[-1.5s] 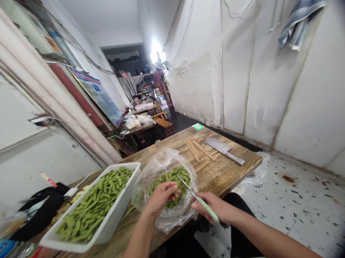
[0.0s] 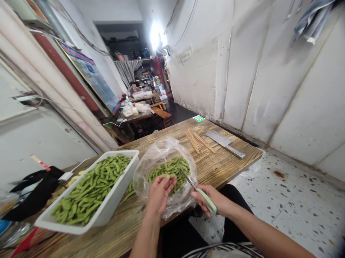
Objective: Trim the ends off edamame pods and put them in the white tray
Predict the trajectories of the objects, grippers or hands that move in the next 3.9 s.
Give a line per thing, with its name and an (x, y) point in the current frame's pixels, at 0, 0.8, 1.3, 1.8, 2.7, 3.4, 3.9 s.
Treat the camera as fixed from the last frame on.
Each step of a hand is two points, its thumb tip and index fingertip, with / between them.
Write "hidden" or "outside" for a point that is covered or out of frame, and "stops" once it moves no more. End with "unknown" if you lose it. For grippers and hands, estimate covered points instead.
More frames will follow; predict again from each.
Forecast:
handful of edamame pods: (168, 177) (168, 168) (178, 183) (171, 181) (174, 182) hidden hidden
left hand: (172, 177)/(168, 178) (176, 167)/(177, 171) (185, 178)/(183, 183) (180, 174)/(176, 178) (179, 175)/(175, 180) (174, 174)/(175, 171) (176, 163)/(172, 169)
right hand: (192, 194)/(196, 200) (195, 196)/(195, 198) (192, 194)/(196, 199) (193, 196)/(193, 201) (193, 195)/(195, 201) (197, 193)/(196, 198) (196, 188)/(200, 197)

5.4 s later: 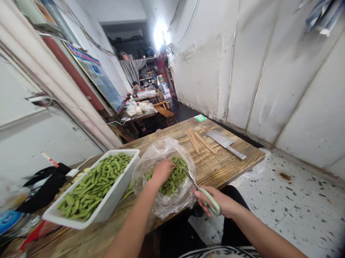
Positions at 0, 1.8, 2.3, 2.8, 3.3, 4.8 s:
green-handled scissors: (201, 190) hidden (183, 197) (189, 188) (190, 183) (193, 190)
handful of edamame pods: hidden (170, 188) (163, 191) (165, 185) (166, 180) hidden
left hand: (173, 168)/(176, 168) (168, 176)/(172, 181) (162, 185)/(164, 190) (169, 178)/(169, 183) (168, 172)/(167, 176) (101, 158)/(102, 160)

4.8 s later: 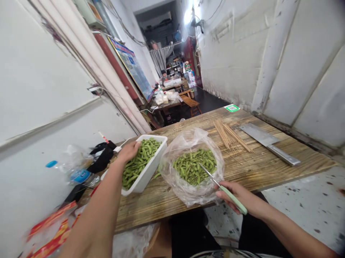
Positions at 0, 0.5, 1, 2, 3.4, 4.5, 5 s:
green edamame pod: hidden hidden (188, 169) (198, 175) (201, 171) hidden hidden
left hand: (136, 141)/(138, 142) (185, 168)/(186, 169) (193, 173)/(192, 168) (201, 173)/(199, 177) (202, 169)/(199, 172) (157, 169)/(157, 163) (194, 170)/(194, 169)

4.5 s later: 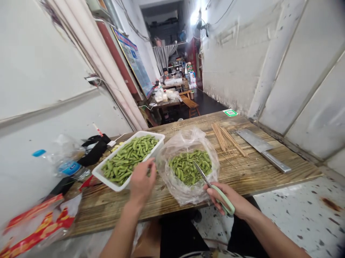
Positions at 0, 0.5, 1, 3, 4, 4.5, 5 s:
green-handled scissors: (213, 188) (214, 189) (212, 189) (225, 187) (219, 185) stops
handful of edamame pods: hidden (184, 169) (189, 174) (185, 164) (198, 174) (197, 170) (200, 171)
left hand: (153, 167)/(154, 160) (190, 171)/(190, 170) (195, 171)/(195, 170) (193, 165)/(191, 164) (202, 168)/(199, 173) (200, 165)/(194, 167) (202, 166)/(197, 169)
right hand: (208, 190)/(208, 194) (208, 191)/(206, 192) (204, 190)/(206, 193) (220, 185)/(220, 195) (211, 186)/(215, 194) (212, 187)/(213, 196) (211, 186)/(214, 193)

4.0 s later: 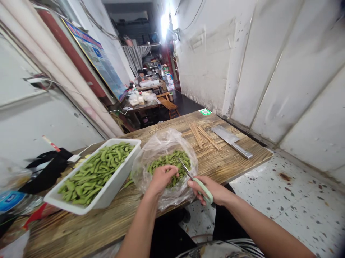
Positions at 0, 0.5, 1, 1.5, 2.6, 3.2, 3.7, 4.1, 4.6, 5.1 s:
green-handled scissors: (195, 181) (195, 182) (195, 181) (204, 177) (199, 181) (197, 182) (191, 181) (196, 181) (201, 179) (206, 181)
handful of edamame pods: (176, 174) (175, 170) (178, 171) (180, 165) (180, 172) (180, 169) (174, 171) hidden hidden hidden
left hand: (180, 167)/(178, 173) (177, 165)/(172, 168) (179, 166)/(175, 169) (185, 166)/(183, 166) (184, 170)/(182, 169) (183, 164)/(177, 165) (179, 168)/(176, 171) (105, 152)/(102, 155) (147, 153)/(153, 152) (184, 158)/(186, 157)
right hand: (188, 183)/(193, 189) (188, 184)/(191, 192) (188, 183)/(192, 189) (201, 169)/(197, 177) (192, 185)/(195, 189) (191, 182)/(193, 192) (186, 183)/(191, 192) (191, 185)/(190, 186) (201, 170)/(194, 182) (203, 173)/(199, 182)

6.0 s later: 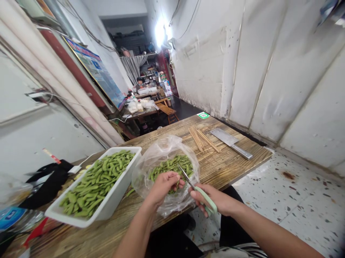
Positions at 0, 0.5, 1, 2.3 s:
handful of edamame pods: (177, 183) (176, 178) (179, 180) (181, 177)

